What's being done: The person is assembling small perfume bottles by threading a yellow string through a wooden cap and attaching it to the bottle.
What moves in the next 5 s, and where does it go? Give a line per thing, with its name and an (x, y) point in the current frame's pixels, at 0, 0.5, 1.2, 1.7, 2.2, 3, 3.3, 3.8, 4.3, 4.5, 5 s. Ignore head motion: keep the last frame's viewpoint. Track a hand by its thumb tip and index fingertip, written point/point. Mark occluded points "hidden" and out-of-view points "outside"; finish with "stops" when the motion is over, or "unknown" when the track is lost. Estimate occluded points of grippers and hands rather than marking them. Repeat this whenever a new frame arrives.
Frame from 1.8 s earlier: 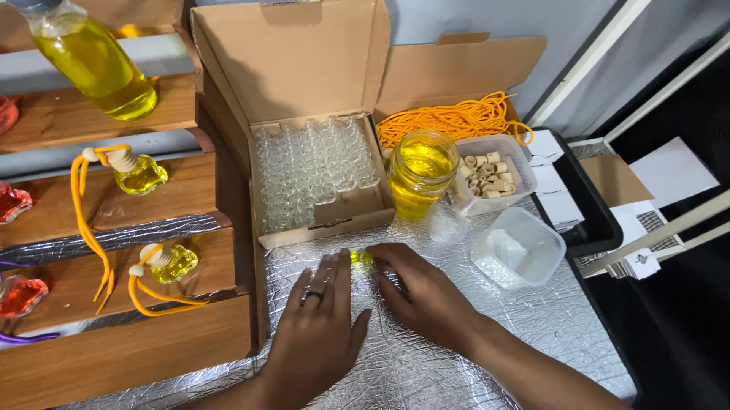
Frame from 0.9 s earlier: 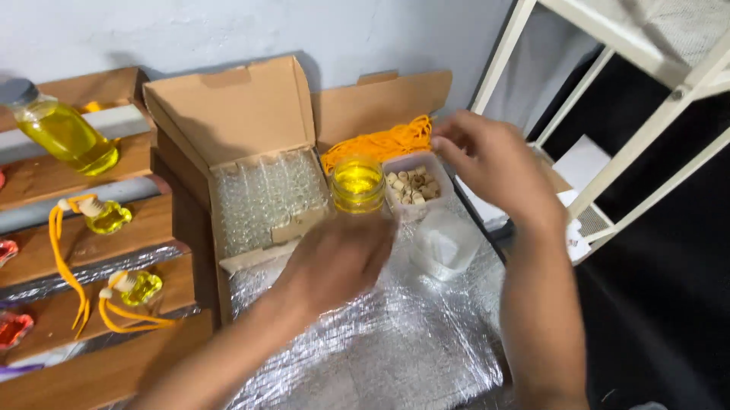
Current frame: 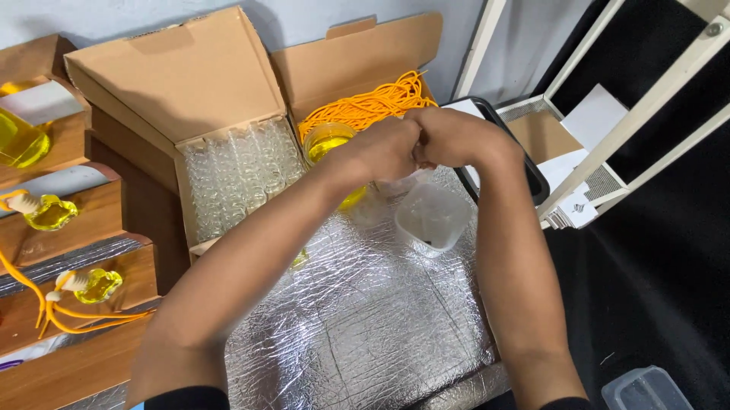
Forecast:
small wooden cap: hidden (371, 149) hidden hidden hidden hidden (299, 292) hidden hidden hidden (277, 284)
yellow-orange string: hidden hidden hidden hidden hidden (343, 219) (340, 248) (304, 325) (311, 338) (301, 335) (308, 329)
left hand: (418, 165)/(415, 162) (366, 165)/(371, 138) (316, 256)/(327, 243) (353, 295)/(364, 274) (362, 295)/(361, 284) (329, 286)/(338, 265) (294, 295)/(303, 279) (275, 286)/(281, 274) (292, 297)/(296, 291) (284, 295)/(291, 286) (275, 289)/(274, 282)
right hand: (418, 153)/(411, 149) (375, 156)/(358, 150) (330, 181)/(311, 181) (368, 96)/(370, 103) (359, 75)/(357, 85) (318, 295)/(329, 307) (311, 300)/(319, 308) (290, 282)/(284, 267) (290, 297)/(286, 290) (286, 293)/(276, 282) (293, 285)/(285, 271)

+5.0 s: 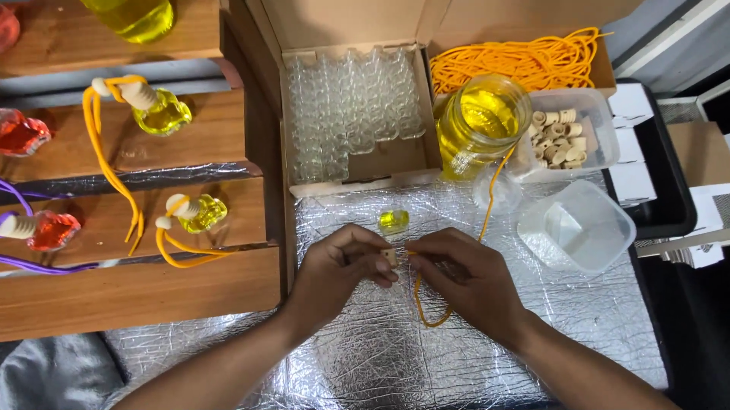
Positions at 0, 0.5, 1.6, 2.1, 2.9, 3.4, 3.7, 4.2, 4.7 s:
small wooden cap: (390, 256) (393, 252) (394, 255) (382, 246) (390, 255) (388, 262) (393, 262) (398, 274) (399, 279)
yellow-orange string: (428, 322) (485, 236) (481, 243) (479, 243) (476, 242) (475, 239) (477, 236) (478, 234) (470, 237)
left hand: (386, 262)/(387, 253) (386, 258)/(396, 237) (389, 260)/(401, 241) (376, 252)/(393, 231) (384, 261)/(392, 241) (392, 276)/(387, 250) (399, 275)/(394, 250) (399, 291)/(396, 269) (404, 300)/(399, 272)
right hand: (414, 266)/(407, 247) (418, 268)/(414, 260) (414, 268)/(409, 270) (419, 263)/(407, 265) (419, 264)/(410, 269) (412, 268)/(405, 264) (416, 264)/(406, 256) (405, 271)/(401, 266) (400, 271)/(389, 269)

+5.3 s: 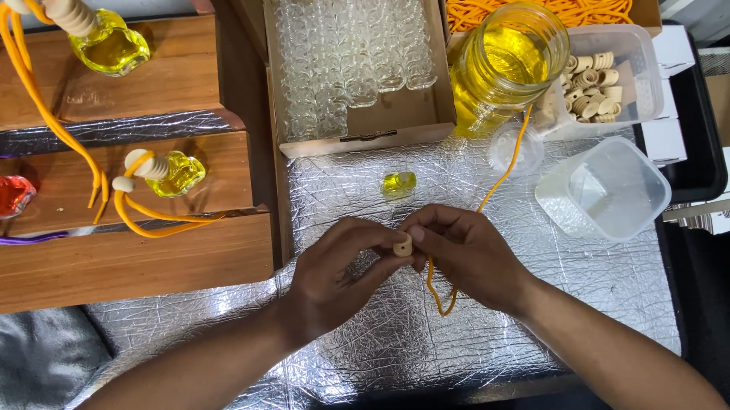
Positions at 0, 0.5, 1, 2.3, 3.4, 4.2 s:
small wooden cap: (403, 246) (404, 255) (404, 255) (400, 250) (398, 225) (398, 224)
left hand: (408, 255)/(407, 234) (409, 260)/(409, 241) (410, 264)/(407, 246) (402, 256)/(403, 241) (383, 227)/(388, 218) (386, 229)/(389, 221)
right hand: (414, 231)/(398, 232) (411, 237)/(397, 239) (412, 238)/(399, 245) (418, 238)/(403, 240) (414, 234)/(412, 223) (413, 232)/(415, 221)

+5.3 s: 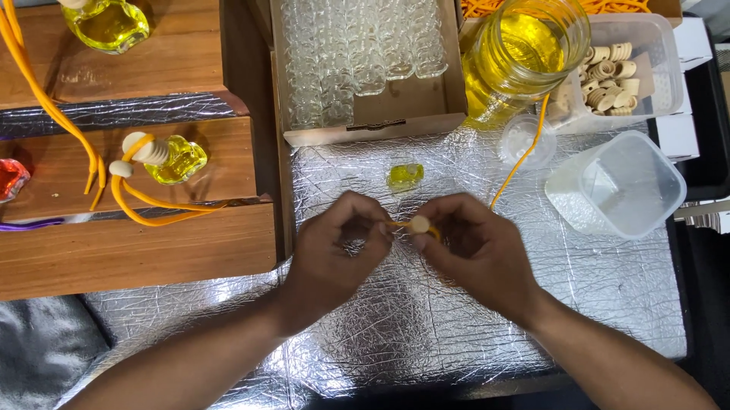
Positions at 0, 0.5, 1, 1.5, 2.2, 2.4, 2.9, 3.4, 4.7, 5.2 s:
small wooden cap: (420, 224) (452, 209) (422, 232) (433, 217) (413, 238) (411, 232) (380, 201) (408, 230) (431, 224) (427, 232)
yellow-orange string: (497, 196) (523, 169) (503, 192) (508, 181) (494, 189) (489, 194) (370, 279) (363, 298) (401, 296) (396, 300)
left hand: (386, 229)/(387, 227) (372, 213)/(385, 198) (407, 237)/(410, 231) (399, 237)/(415, 211) (414, 248)/(403, 214) (411, 240)/(400, 198) (375, 201)/(382, 191) (403, 234)/(396, 231) (407, 246)/(411, 242) (420, 259)/(442, 252)
right hand: (413, 247)/(418, 218) (448, 222)/(452, 203) (422, 245)/(420, 230) (436, 230)/(434, 215) (411, 253)/(403, 222) (410, 250)/(403, 214) (404, 308)/(368, 291) (411, 249)/(403, 218) (436, 233)/(422, 217) (433, 241)/(419, 224)

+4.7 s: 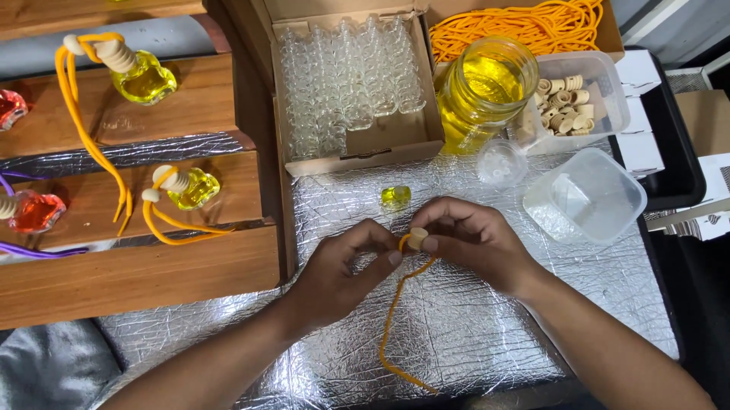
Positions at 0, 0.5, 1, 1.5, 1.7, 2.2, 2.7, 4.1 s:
small wooden cap: (417, 238) (414, 245) (442, 205) (445, 194) (437, 200) (407, 239) (408, 235) (423, 224)
yellow-orange string: (394, 305) (390, 310) (424, 291) (443, 269) (439, 267) (427, 297) (426, 295) (449, 289)
left hand: (396, 258)/(400, 255) (409, 270)/(430, 264) (424, 304)/(438, 301) (436, 380)/(423, 384) (417, 313)/(401, 336) (393, 251)/(394, 226) (396, 250)/(400, 228) (401, 266)/(410, 226)
right hand: (422, 246)/(409, 232) (419, 253)/(407, 239) (449, 214)/(440, 196) (454, 200)/(443, 183) (448, 210)/(436, 189) (411, 241)/(397, 225) (409, 239)/(400, 223) (427, 225)/(416, 209)

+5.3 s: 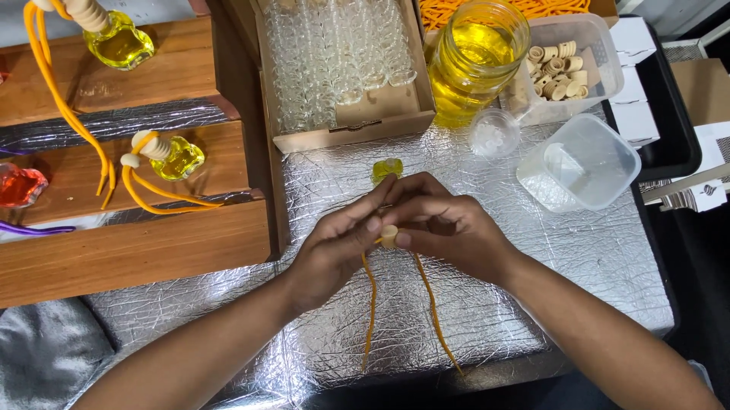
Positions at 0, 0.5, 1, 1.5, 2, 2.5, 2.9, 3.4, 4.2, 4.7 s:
small wooden cap: (389, 236) (393, 229) (415, 189) (429, 175) (441, 162) (431, 172) (402, 212) (404, 212) (405, 213) (395, 238)
yellow-orange string: (422, 273) (398, 274) (398, 261) (421, 267) (427, 259) (431, 270) (426, 281) (427, 282) (433, 283) (436, 293)
left hand: (376, 218)/(394, 174) (386, 222)/(398, 180) (403, 250)/(418, 232) (422, 292)/(433, 300) (424, 325)/(422, 324) (430, 304)/(427, 302) (387, 223)/(388, 198) (388, 228)/(393, 207) (378, 226)/(388, 204) (382, 228)/(403, 200)
right hand: (394, 243)/(382, 224) (399, 233)/(385, 218) (420, 192)/(408, 179) (435, 176)/(422, 163) (443, 166)/(438, 156) (438, 178)/(429, 161) (405, 212)/(395, 198) (409, 210)/(399, 199) (407, 212)/(400, 201) (399, 244)/(392, 231)

